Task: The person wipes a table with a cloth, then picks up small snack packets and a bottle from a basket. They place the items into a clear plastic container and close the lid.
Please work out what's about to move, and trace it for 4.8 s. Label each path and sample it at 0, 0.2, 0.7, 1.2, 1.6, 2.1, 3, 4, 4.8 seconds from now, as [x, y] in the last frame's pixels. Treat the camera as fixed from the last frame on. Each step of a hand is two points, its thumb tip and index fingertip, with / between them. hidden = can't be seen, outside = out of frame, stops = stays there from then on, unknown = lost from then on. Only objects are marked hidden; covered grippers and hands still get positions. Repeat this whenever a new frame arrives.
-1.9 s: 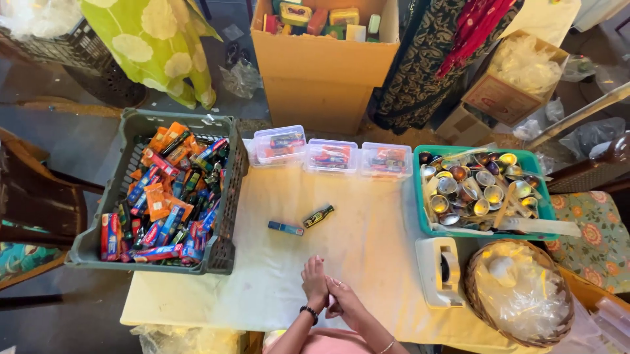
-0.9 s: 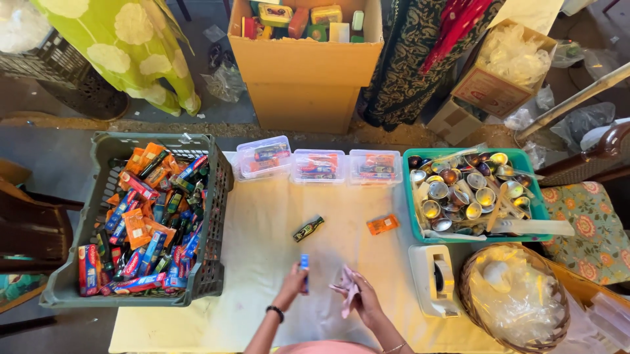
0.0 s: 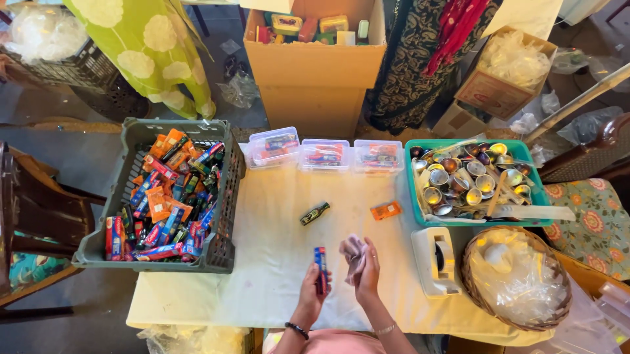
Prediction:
stained pink cloth: [353, 257] [322, 275] [316, 291] [336, 260] [330, 270] [301, 276] [349, 261] [335, 246] [330, 247]
small dark green bottle: [314, 213] [314, 213] [314, 213] [314, 213] [314, 213] [314, 213] [319, 229] [302, 251] [308, 261]
red and blue toothpaste box: [321, 270] [320, 268] [309, 282] [303, 252] [299, 242] [309, 247] [381, 219] stops
left hand: [314, 265]/[323, 261] [317, 265]/[331, 258] [314, 272]/[318, 263] [301, 247]/[307, 241] [299, 240]/[303, 231] [306, 258]/[312, 253] [321, 230]/[323, 218] [313, 243]/[312, 239] [320, 266]/[316, 246]
right hand: [368, 249]/[361, 238] [323, 274]/[322, 255] [316, 278]/[312, 255] [345, 247]/[342, 236] [342, 254]/[342, 240] [302, 254]/[302, 243] [362, 248]/[371, 239] [347, 218]/[341, 217] [337, 232]/[339, 228]

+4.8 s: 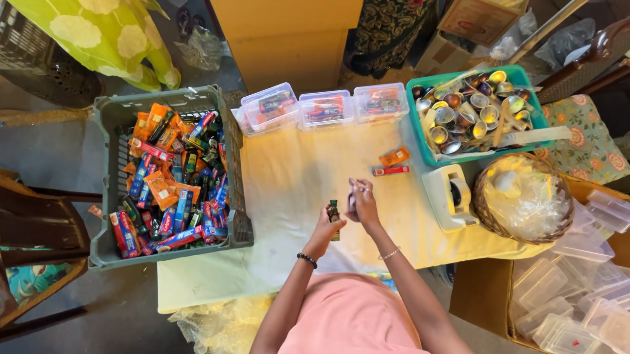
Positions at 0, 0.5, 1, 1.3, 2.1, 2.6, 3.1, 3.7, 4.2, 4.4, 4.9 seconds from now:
stained pink cloth: [352, 203] [352, 213] [344, 213] [332, 222] [342, 204] [336, 203] [346, 199] [343, 199] [368, 218] [349, 218] [348, 206]
small dark green bottle: [334, 219] [331, 221] [330, 212] [335, 211] [330, 211] [339, 224] [334, 209] [346, 223] [344, 226] [344, 228] [342, 231]
left hand: [344, 222]/[336, 204] [327, 226]/[329, 207] [326, 222]/[324, 220] [324, 218]/[324, 221] [328, 220]/[324, 218] [347, 225]/[346, 221] [344, 219]/[343, 218] [351, 223]/[350, 224] [366, 253]/[359, 251] [370, 250]/[357, 248] [353, 234]/[347, 235]
right hand: [357, 186]/[357, 182] [351, 208]/[354, 197] [339, 215]/[337, 212] [330, 228]/[325, 215] [346, 204]/[340, 198] [346, 196]/[335, 205] [353, 196]/[347, 197] [336, 207]/[338, 206] [354, 208]/[348, 215] [351, 211]/[347, 216] [338, 207]/[334, 212]

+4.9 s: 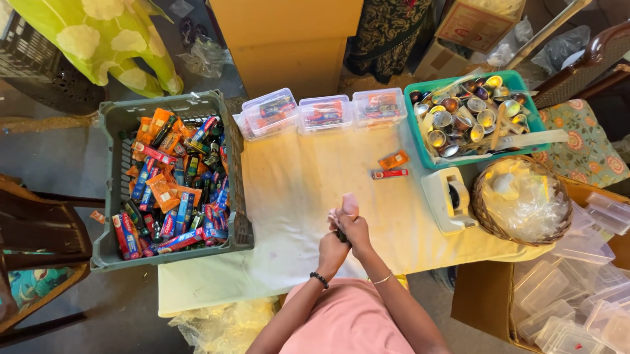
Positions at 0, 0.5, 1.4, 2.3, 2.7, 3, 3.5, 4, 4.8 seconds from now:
stained pink cloth: [345, 209] [352, 228] [354, 208] [361, 209] [360, 210] [358, 213] [347, 215] [342, 235] [353, 226]
small dark green bottle: [340, 234] [344, 233] [353, 231] [366, 206] [366, 199] [367, 199] [354, 197] [336, 207] [327, 214]
left hand: [351, 237]/[346, 239] [363, 261]/[357, 263] [364, 239]/[360, 238] [359, 229]/[333, 205] [355, 226]/[348, 204] [357, 230]/[355, 207] [346, 226]/[342, 208] [333, 219]/[347, 211] [325, 215]/[335, 214]
right hand: [336, 210]/[331, 215] [344, 220]/[341, 225] [344, 215]/[340, 212] [360, 207]/[346, 213] [359, 209]/[349, 218] [363, 209]/[349, 220] [346, 215]/[333, 221] [342, 240]/[340, 246] [367, 215]/[367, 204]

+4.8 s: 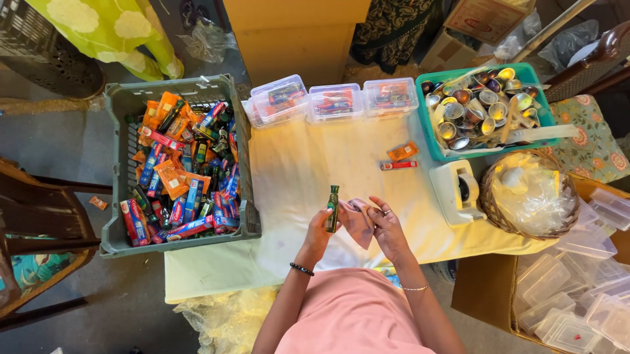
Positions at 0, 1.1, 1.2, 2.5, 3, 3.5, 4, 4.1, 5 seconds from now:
stained pink cloth: [356, 221] [342, 207] [340, 206] [335, 187] [314, 192] [318, 202] [309, 214] [313, 214] [310, 190]
small dark green bottle: [333, 208] [275, 217] [279, 220] stops
left hand: [329, 209]/[339, 209] [304, 223]/[295, 209] [310, 222]/[303, 207] [285, 195]/[293, 193] [351, 196]/[341, 181] [331, 184]/[323, 184] [346, 220]/[340, 211] [350, 222]/[347, 216] [334, 217]/[322, 204]
right hand: [371, 210]/[370, 199] [332, 214]/[337, 210] [332, 214]/[336, 211] [365, 160]/[365, 163] [351, 179]/[349, 181] [352, 182]/[351, 181] [349, 199]/[349, 200] [330, 202]/[331, 198] [340, 152]/[337, 151]

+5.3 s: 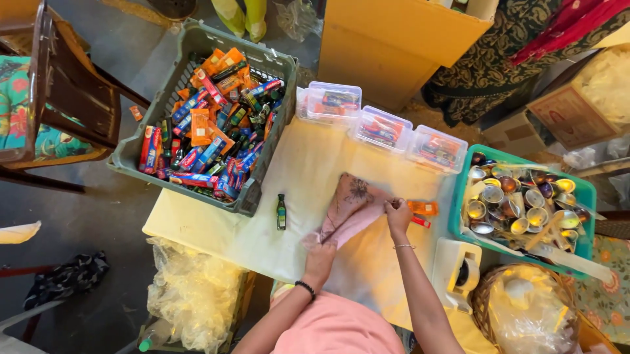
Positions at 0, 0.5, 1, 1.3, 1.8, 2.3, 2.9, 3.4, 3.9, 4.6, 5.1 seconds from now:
stained pink cloth: [349, 209] [342, 202] [342, 208] [346, 210] [348, 215] [348, 218] [348, 217] [351, 209] [328, 195] [345, 182] [344, 198]
left hand: [329, 253]/[333, 244] [323, 240]/[327, 230] [336, 258]/[339, 254] [341, 261]/[344, 258] [346, 271]/[345, 261] [330, 260]/[343, 270] [334, 266]/[331, 267] [321, 253]/[316, 255] [294, 229]/[294, 225] [304, 208]/[314, 201] [302, 233]/[302, 223]
right hand: [386, 200]/[389, 200] [384, 176]/[389, 175] [384, 190]/[381, 187] [389, 192]/[381, 188] [390, 197]/[383, 193] [378, 184]/[379, 180] [378, 185]/[380, 184] [380, 186]/[382, 185] [385, 182]/[385, 179] [396, 179]/[396, 174] [392, 191]/[391, 185]

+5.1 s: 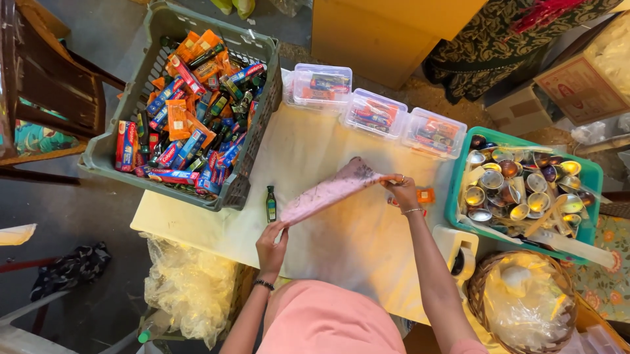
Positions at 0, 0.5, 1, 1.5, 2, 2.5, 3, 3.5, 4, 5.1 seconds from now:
stained pink cloth: [332, 192] [327, 215] [292, 222] [338, 213] [346, 213] [348, 217] [346, 218] [347, 217] [346, 217] [342, 215]
left hand: [287, 230]/[286, 221] [276, 207]/[277, 198] [287, 153]/[292, 153] [350, 159]/[353, 160] [358, 167]/[358, 161] [345, 173]/[348, 160] [347, 162]/[352, 160] [345, 162]/[336, 162] [346, 167]/[338, 164] [337, 176]/[334, 174]
right hand: [383, 182]/[381, 176] [383, 225]/[385, 219] [321, 274]/[322, 273] [356, 262]/[356, 265] [352, 267]/[358, 264] [347, 266]/[351, 267] [347, 266]/[350, 266] [349, 265]/[351, 266] [347, 265]/[350, 265] [331, 260]/[333, 258]

